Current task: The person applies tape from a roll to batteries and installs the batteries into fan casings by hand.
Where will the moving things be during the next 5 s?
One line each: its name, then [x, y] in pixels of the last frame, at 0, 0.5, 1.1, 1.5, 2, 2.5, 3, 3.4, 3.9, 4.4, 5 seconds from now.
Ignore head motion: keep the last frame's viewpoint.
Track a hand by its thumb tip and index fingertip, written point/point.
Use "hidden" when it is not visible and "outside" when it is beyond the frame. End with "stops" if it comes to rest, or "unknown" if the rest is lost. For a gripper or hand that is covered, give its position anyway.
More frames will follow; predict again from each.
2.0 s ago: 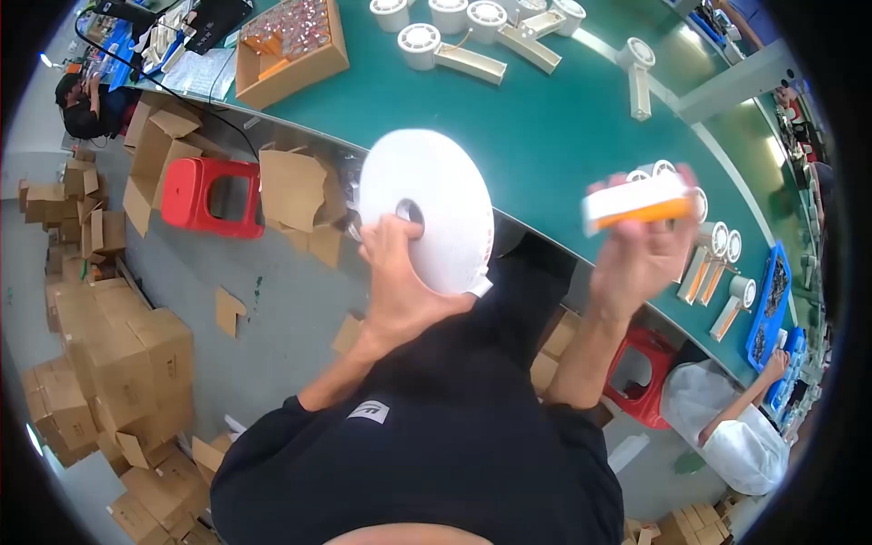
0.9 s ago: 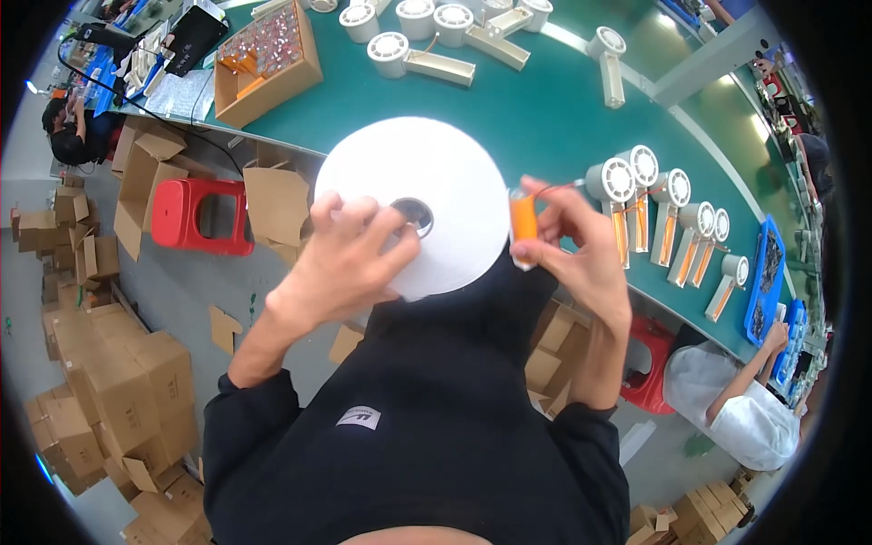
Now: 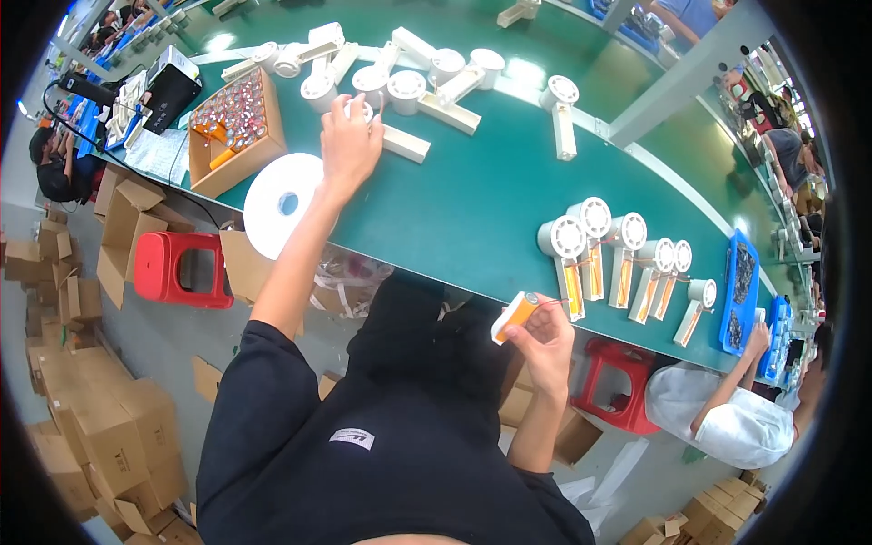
orange battery with wire: [515, 319] [533, 301] [493, 299] [472, 292] [451, 286] [442, 283] [440, 286] [519, 322] [495, 299] [466, 283] [461, 290]
white fan casing: [381, 134] [449, 264] [452, 272] [444, 272] [433, 269] [427, 270] [420, 271] [421, 269] [403, 262] [384, 258] [421, 268]
left hand: [382, 121]/[360, 97] [451, 246]/[448, 207] [463, 248]/[466, 216] [469, 251]/[470, 217] [470, 253]/[472, 221] unknown
right hand: [505, 327]/[523, 295] [533, 310]/[559, 283] [502, 307]/[528, 282] [488, 306]/[508, 279] [484, 303]/[487, 274] [477, 301]/[483, 271] [472, 299]/[477, 273] [531, 337]/[552, 339] [515, 312]/[523, 297] [497, 296]/[490, 269] [501, 309]/[489, 263]

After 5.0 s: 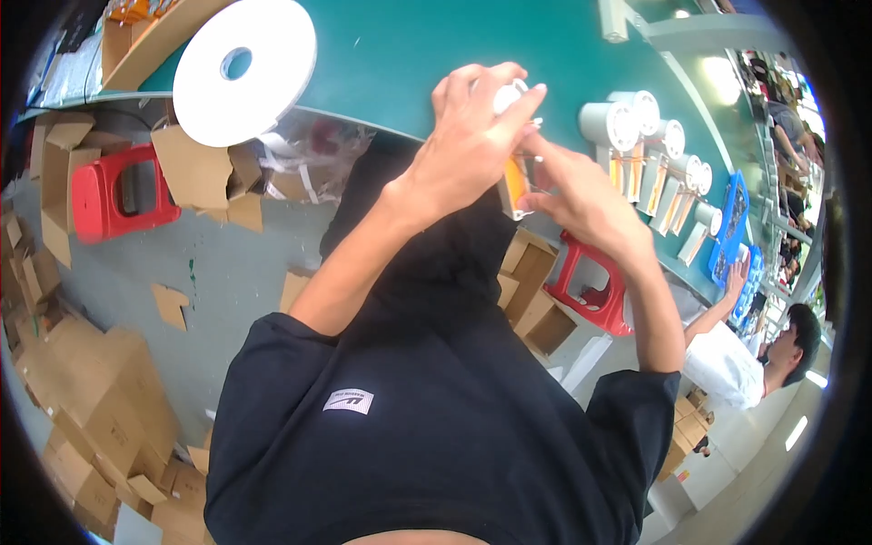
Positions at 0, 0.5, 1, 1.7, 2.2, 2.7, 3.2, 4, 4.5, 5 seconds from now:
white tape roll: [243, 67] [243, 67] [243, 67] [243, 67] [243, 67] [243, 67] [245, 52] [205, 52] [324, 110] [356, 105]
orange battery with wire: [515, 180] hidden hidden [689, 237] stops
white fan casing: [512, 147] [527, 176] [707, 239] [694, 223] stops
orange battery with wire: hidden hidden hidden [160, 9] [118, 25] [427, 153] [414, 207] [439, 250] [505, 185] [488, 173]
left hand: [522, 130]/[542, 96] [515, 161]/[547, 114] [422, 130]/[430, 76] [152, 5]/[140, 24] unknown
right hand: [528, 201]/[518, 143] [484, 239]/[509, 166] [661, 257]/[695, 228] [669, 265]/[685, 248] [574, 149]/[606, 114] [398, 158]/[410, 119] [416, 200]/[394, 178] [446, 247]/[417, 223] [508, 184]/[509, 144] [478, 177]/[493, 127]

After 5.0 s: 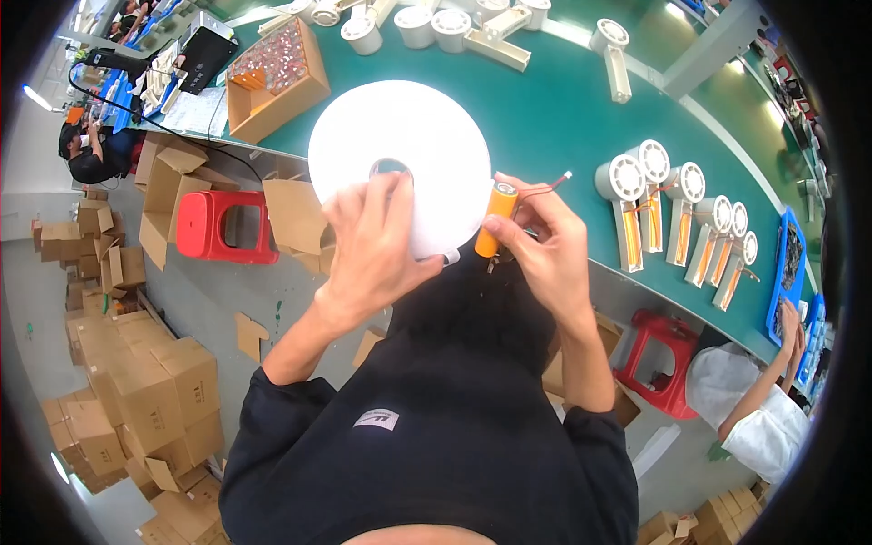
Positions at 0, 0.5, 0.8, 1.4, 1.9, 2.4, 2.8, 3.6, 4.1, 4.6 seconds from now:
white tape roll: [399, 172] [421, 157] [403, 152] [467, 206] [365, 119] [355, 121] stops
orange battery with wire: [496, 221] [537, 205] [531, 208] [504, 267] [648, 219] [662, 294] [670, 290] [565, 211] [559, 212] [531, 203]
white fan casing: [613, 57] [613, 57] [613, 57] [613, 57] [613, 57] [613, 57] [625, 67] [514, 185] stops
left hand: [424, 252]/[408, 181] [484, 228]/[431, 166] [473, 221]/[416, 162] [476, 272]/[482, 213] [402, 168]/[365, 139] [588, 56]/[592, 6] [612, 50]/[610, 22] [504, 168]/[502, 132] [512, 161]/[507, 129] [514, 165]/[509, 129]
right hand: [486, 223]/[499, 185] [518, 213]/[567, 199] [511, 217]/[560, 186] [485, 238]/[522, 234] [640, 227]/[677, 204] [661, 304]/[683, 273] [672, 297]/[690, 274] [553, 224]/[578, 185] [551, 227]/[565, 194] [534, 218]/[525, 179]

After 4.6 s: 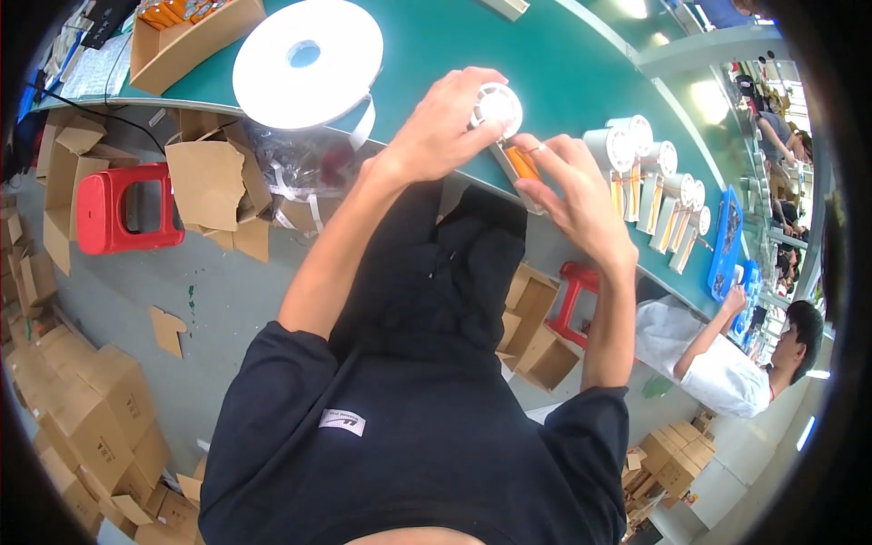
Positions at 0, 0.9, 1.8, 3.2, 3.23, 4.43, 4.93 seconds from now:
orange battery with wire: [523, 166] [577, 202] [551, 189] hidden hidden [700, 276] [700, 276]
white fan casing: [510, 144] [513, 149] [516, 152] [480, 143] [482, 144] [697, 257] [707, 265]
left hand: [503, 122]/[497, 80] [498, 128]/[499, 83] [500, 132]/[505, 89] [480, 132]/[482, 82] [478, 131]/[481, 81] [207, 23]/[196, 26] [156, 0]/[156, 9]
right hand: [524, 182]/[519, 138] [588, 227]/[624, 220] [572, 225]/[603, 209] [499, 210]/[499, 149] [495, 206]/[497, 149] [703, 276]/[711, 282] [673, 207]/[693, 205]

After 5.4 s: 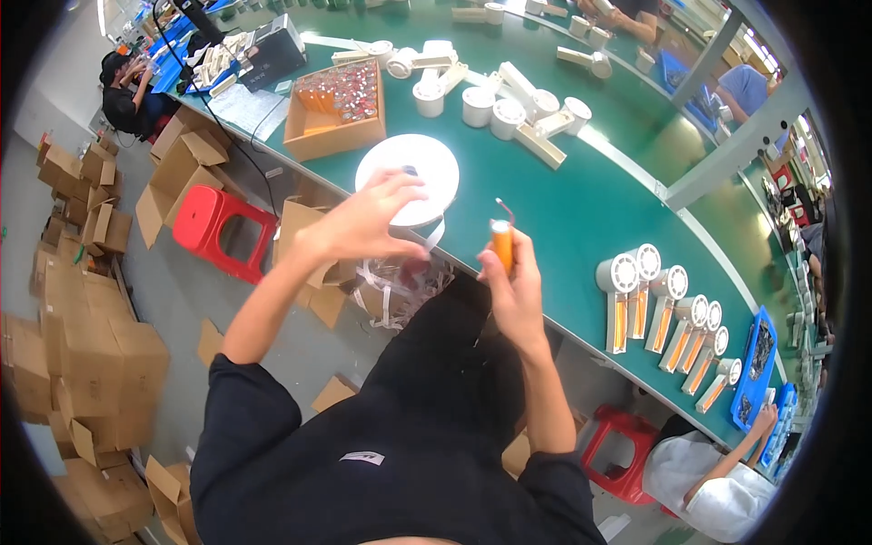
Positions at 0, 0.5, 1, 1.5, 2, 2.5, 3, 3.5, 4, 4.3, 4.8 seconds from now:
white tape roll: [407, 177] [428, 177] [404, 164] [446, 245] [447, 244] [452, 252] [491, 330] [411, 194] stops
orange battery with wire: [501, 248] [498, 267] [483, 341] [529, 317] [520, 305] [545, 323] [597, 313] [587, 326] [576, 356] [598, 350] [514, 339]
white fan casing: [563, 119] [563, 119] [563, 119] [563, 119] [563, 119] [563, 119] [563, 119] [563, 119] [546, 123] [574, 117] [522, 250]
left hand: [413, 253]/[423, 195] [403, 244]/[419, 188] [422, 243]/[400, 180] [439, 318]/[449, 258] [438, 316]/[457, 265] [496, 319]/[455, 267] [474, 387]/[470, 333] [456, 173]/[457, 157] [544, 120]/[580, 115] [570, 108]/[593, 90] [511, 250]/[507, 183]
right hand: [483, 253]/[490, 231] [501, 267]/[485, 248] [472, 348]/[483, 319] [517, 322]/[542, 292] [503, 314]/[529, 278] [533, 320]/[570, 309] [596, 316]/[629, 322] [586, 332]/[608, 314] [567, 359]/[594, 343] [596, 352]/[614, 337] [507, 349]/[527, 311]

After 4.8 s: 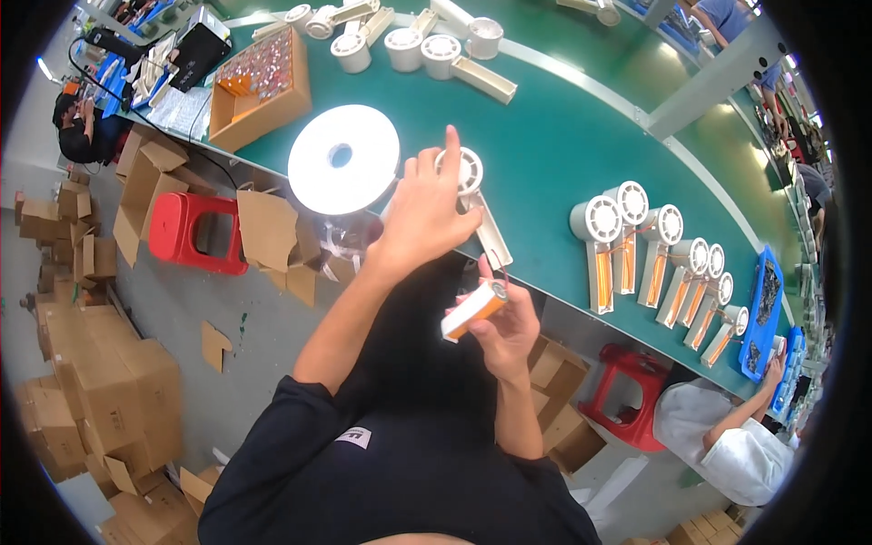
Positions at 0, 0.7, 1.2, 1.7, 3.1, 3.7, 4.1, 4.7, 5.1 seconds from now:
orange battery with wire: [474, 311] [551, 245] [526, 247] [509, 238] [533, 280] [518, 249] [510, 243] stops
white fan casing: [476, 204] [479, 201] [488, 209] [491, 209] [492, 211] [497, 214] [498, 212] [491, 214] [495, 207]
left hand: [466, 205]/[447, 130] [478, 186]/[483, 146] [490, 187]/[495, 151] [489, 190]/[497, 152] [489, 187]/[498, 151] [495, 192]/[505, 156] [494, 191]/[506, 156] stops
right hand: [467, 323]/[486, 277] [541, 251]/[578, 226] [512, 257]/[539, 224] [500, 257]/[515, 218] [526, 295]/[557, 297] [522, 262]/[526, 227] [507, 248]/[501, 217] [512, 264]/[503, 226] [502, 262]/[504, 221]

